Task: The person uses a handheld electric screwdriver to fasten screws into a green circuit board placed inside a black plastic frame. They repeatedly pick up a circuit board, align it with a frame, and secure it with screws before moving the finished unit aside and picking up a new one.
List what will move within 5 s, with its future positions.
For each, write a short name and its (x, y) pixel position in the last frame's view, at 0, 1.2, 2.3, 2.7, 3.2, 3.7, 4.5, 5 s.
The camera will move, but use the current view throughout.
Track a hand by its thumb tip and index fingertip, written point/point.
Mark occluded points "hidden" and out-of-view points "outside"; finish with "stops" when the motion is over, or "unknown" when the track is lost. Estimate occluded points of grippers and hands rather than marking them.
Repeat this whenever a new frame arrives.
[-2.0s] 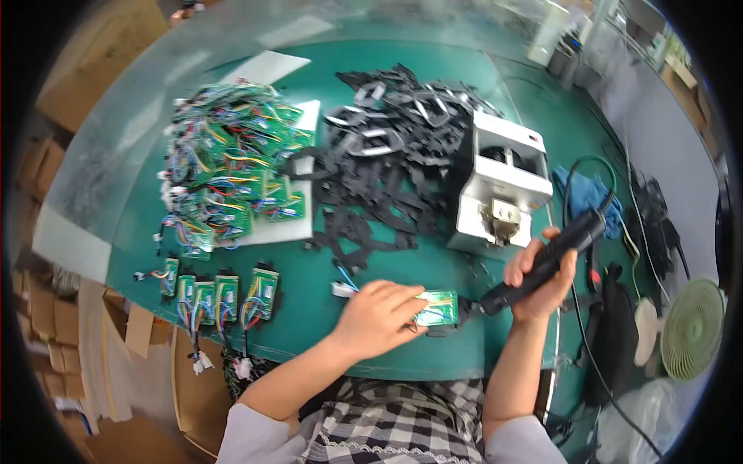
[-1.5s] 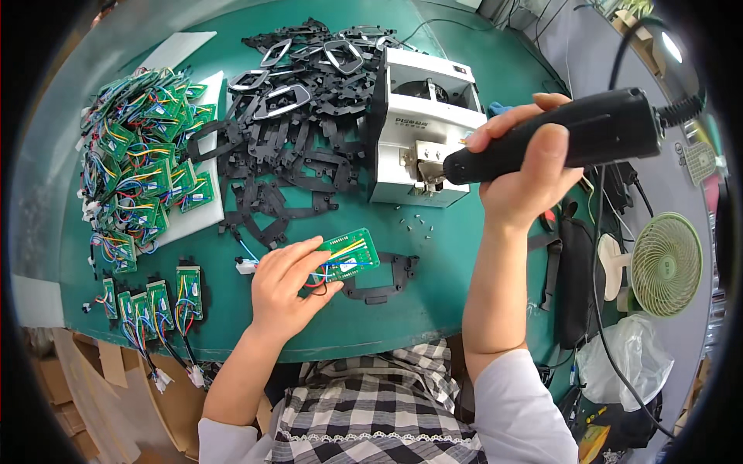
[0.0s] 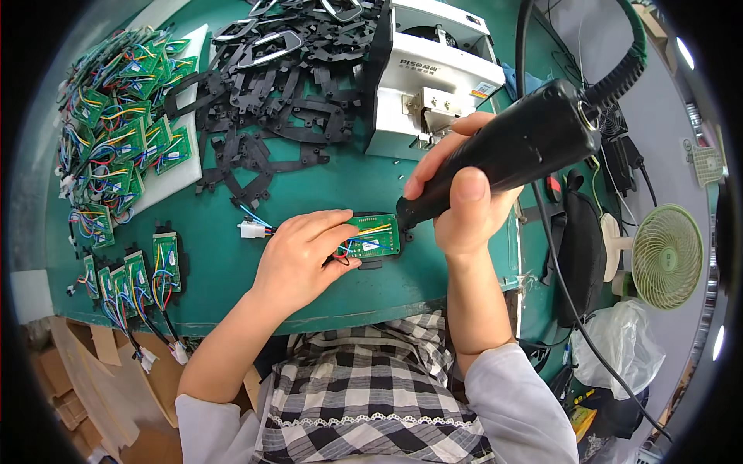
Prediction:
black electric screwdriver: (505, 151) (521, 171) (564, 93) (491, 127) (385, 114) (506, 115) (508, 155) (404, 180)
green circuit board with wires: (369, 237) (369, 234) (367, 237) (364, 237) (357, 239) (362, 237) (363, 237) (341, 240)
black plastic frame: (376, 246) (374, 240) (374, 242) (369, 242) (360, 257) (366, 244) (366, 245) (355, 263)
left hand: (352, 263)/(351, 233) (352, 264)/(350, 229) (349, 265)/(337, 225) (349, 266)/(337, 232) (343, 262)/(337, 234) (346, 262)/(337, 231) (341, 239)/(332, 230) (336, 234)/(328, 229)
right hand: (470, 175)/(458, 118) (520, 185)/(488, 126) (579, 60)/(547, 39) (501, 120)/(462, 73) (307, 177)/(334, 110) (533, 109)/(487, 65) (541, 154)/(499, 87) (337, 261)/(363, 143)

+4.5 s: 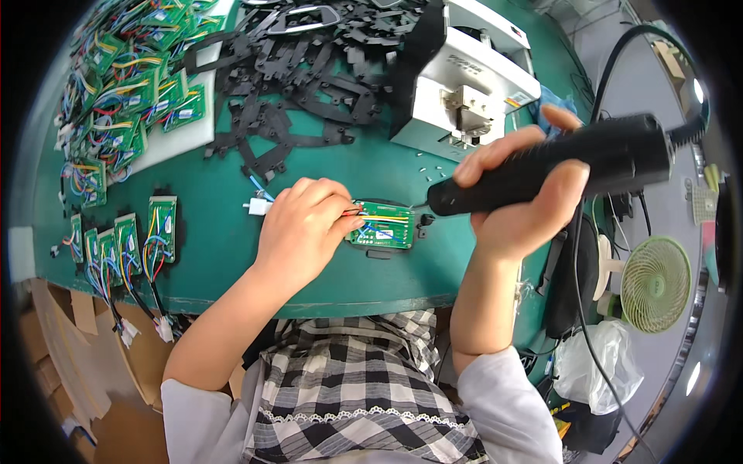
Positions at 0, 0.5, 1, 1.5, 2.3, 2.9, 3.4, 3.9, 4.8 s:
black electric screwdriver: (551, 166) (469, 171) (476, 202) (536, 164) (530, 162) (538, 167) (551, 172) (549, 173) (607, 152)
green circuit board with wires: (382, 225) (363, 223) (370, 224) (166, 188) (77, 236) stops
black plastic frame: (387, 233) (377, 249) (378, 248) (181, 192) hidden hidden hidden hidden hidden
green circuit board with wires: (137, 96) (137, 96) (137, 96) (137, 96) (137, 96) (137, 96) (137, 96) (145, 91) (370, 203)
black plastic frame: hidden hidden hidden hidden hidden (320, 65) (376, 217) (379, 223) (379, 223)
left hand: (354, 224)/(347, 214) (350, 218)/(344, 212) (355, 226)/(349, 208) (173, 223)/(135, 195) (265, 40)/(282, 25) (290, 23)/(294, 10) (353, 197)/(352, 177) (155, 116)/(161, 63) (342, 225)/(347, 180)
right hand: (590, 171)/(546, 101) (404, 243)/(414, 128) (481, 251)/(446, 129) (597, 148)/(545, 107) (580, 151)/(539, 114) (591, 162)/(554, 116) (604, 173)/(569, 123) (604, 175)/(568, 126) (654, 163)/(614, 101)

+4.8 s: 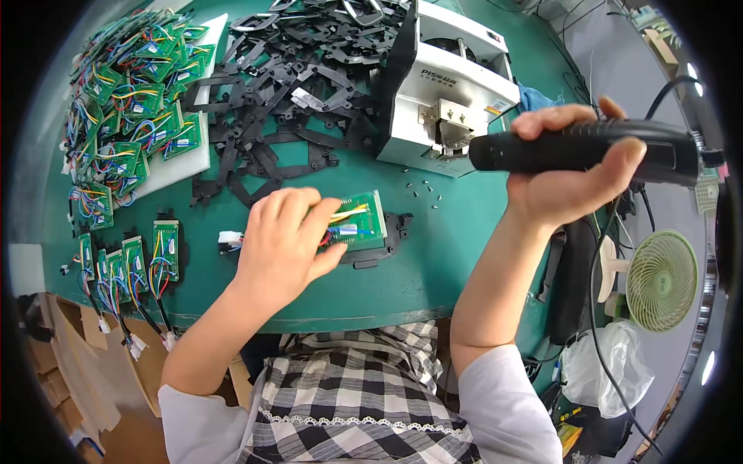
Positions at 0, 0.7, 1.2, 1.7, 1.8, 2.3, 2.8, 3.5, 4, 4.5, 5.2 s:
black electric screwdriver: (586, 148) (568, 134) (518, 156) (497, 155) (495, 158) (577, 151) (570, 134) (506, 206) (581, 144) (510, 136) (373, 119)
green circuit board with wires: (352, 222) (347, 213) (367, 236) (368, 236) (367, 236) (367, 233) (365, 229) (364, 228) (373, 233) (369, 232) (355, 240)
black plastic frame: (374, 240) (374, 240) (374, 242) (375, 243) (375, 243) (373, 241) (372, 237) (372, 235) (380, 240) (380, 239) (376, 255)
left hand: (331, 243)/(332, 200) (326, 240)/(325, 203) (351, 259)/(354, 221) (351, 262)/(357, 222) (352, 262)/(356, 222) (351, 272)/(348, 221) (336, 257)/(328, 219) (336, 257)/(329, 216) (347, 264)/(339, 226) (343, 261)/(338, 230) (345, 257)/(338, 230)
right hand: (637, 153)/(592, 94) (597, 102)/(558, 72) (524, 155)/(500, 104) (468, 166)/(461, 111) (455, 186)/(451, 117) (626, 150)/(581, 86) (589, 127)/(552, 69) (469, 243)/(464, 151) (631, 137)/(589, 82) (549, 128)/(491, 69) (285, 199)/(320, 110)

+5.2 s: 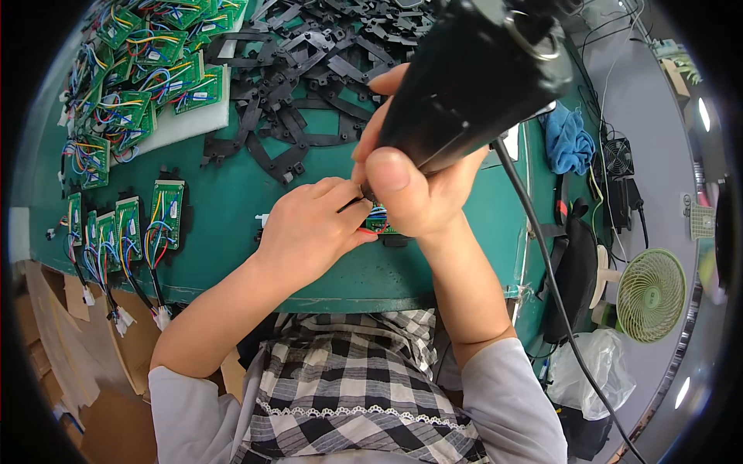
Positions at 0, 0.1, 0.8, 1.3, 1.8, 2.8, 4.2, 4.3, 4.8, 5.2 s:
black electric screwdriver: (464, 95) (460, 95) (610, 129) (510, 171) (494, 202) (526, 169) (550, 184) (547, 185) (617, 154) (603, 154)
green circuit board with wires: (383, 219) (382, 220) (398, 215) (381, 213) (375, 215) (87, 231) stops
black plastic frame: (394, 238) (394, 239) (402, 223) (391, 239) (390, 241) hidden hidden hidden hidden hidden
green circuit board with wires: (186, 74) (186, 74) (186, 74) (186, 74) (186, 74) (186, 74) (181, 79) (178, 77) (187, 26) (236, 6)
left hand: (365, 236)/(363, 207) (366, 237)/(362, 208) (367, 218)/(360, 206) (366, 207)/(364, 198) (365, 208)/(358, 204) (179, 158)/(161, 129) (167, 105)/(179, 52) (168, 102)/(178, 49) (177, 54)/(169, 3) (203, 69)/(187, 13)
right hand: (371, 157)/(390, 75) (371, 162)/(388, 75) (636, 108)/(599, 75) (491, 205)/(465, 109) (461, 255)/(439, 124) (590, 160)/(541, 115) (605, 190)/(574, 138) (606, 190)/(574, 139) (656, 158)/(622, 103) (642, 148)/(602, 101)

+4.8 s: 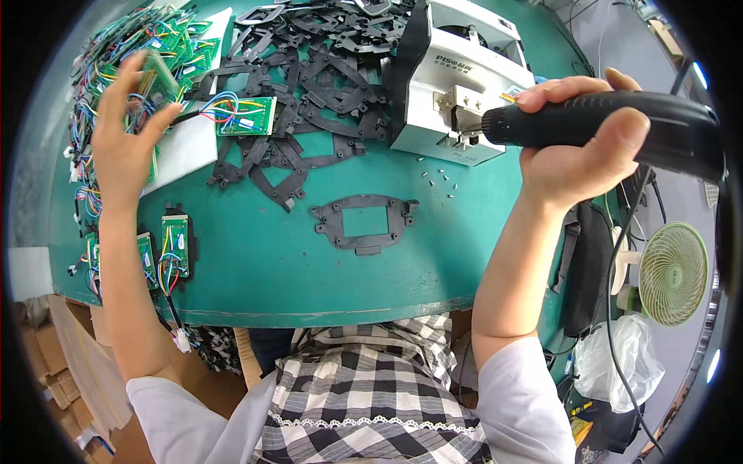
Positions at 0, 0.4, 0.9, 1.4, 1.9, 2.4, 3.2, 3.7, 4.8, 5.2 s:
black electric screwdriver: (601, 125) (586, 129) (529, 141) (502, 129) (532, 138) (588, 100) (514, 193) (603, 115) (432, 94) (409, 98)
green circuit board with wires: (159, 81) (182, 68) (374, 219) (373, 220) (373, 219) (373, 218) (372, 214) (385, 221) (381, 221) (377, 223)
black plastic frame: (365, 222) (365, 222) (381, 225) (379, 226) (379, 226) (379, 225) (378, 222) (391, 228) (384, 243) (382, 246)
left hand: (160, 103)/(142, 60) (177, 121)/(151, 75) (369, 247)/(363, 201) (368, 249)/(364, 204) (365, 257)/(366, 199) (340, 246)/(328, 193) (344, 242)/(333, 198) (359, 251)/(345, 211) (358, 249)/(353, 219) (356, 248)/(350, 218)
right hand: (643, 121)/(600, 66) (626, 112)/(578, 70) (540, 140)/(503, 87) (474, 134)/(467, 88) (555, 142)/(516, 80) (605, 66)/(574, 44) (460, 246)/(453, 136) (659, 107)/(608, 61) (375, 102)/(385, 58) (335, 150)/(351, 84)

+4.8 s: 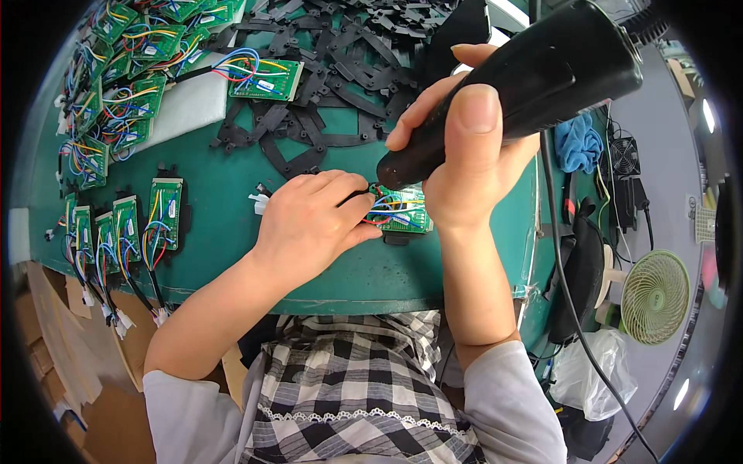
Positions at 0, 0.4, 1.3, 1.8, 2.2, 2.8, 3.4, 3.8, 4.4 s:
black electric screwdriver: (517, 95) (505, 94) (625, 131) (531, 155) (507, 162) (566, 186) (555, 175) (561, 191) (576, 191)
green circuit board with wires: (399, 209) (396, 210) (398, 211) (389, 209) (379, 212) (399, 211) (100, 219) stops
left hand: (370, 235)/(369, 203) (367, 234)/(367, 202) (364, 211)/(361, 199) (367, 208)/(363, 199) (359, 206)/(358, 200) (375, 244)/(370, 201) (225, 147)/(214, 116) (380, 40)/(377, 26) (253, 104)/(271, 59)
right hand: (482, 89)/(460, 45) (440, 127)/(423, 61) (661, 120)/(611, 76) (532, 188)/(475, 93) (447, 246)/(425, 113) (646, 201)/(592, 119) (620, 184)/(578, 124) (618, 198)/(584, 140) (627, 201)/(595, 144)

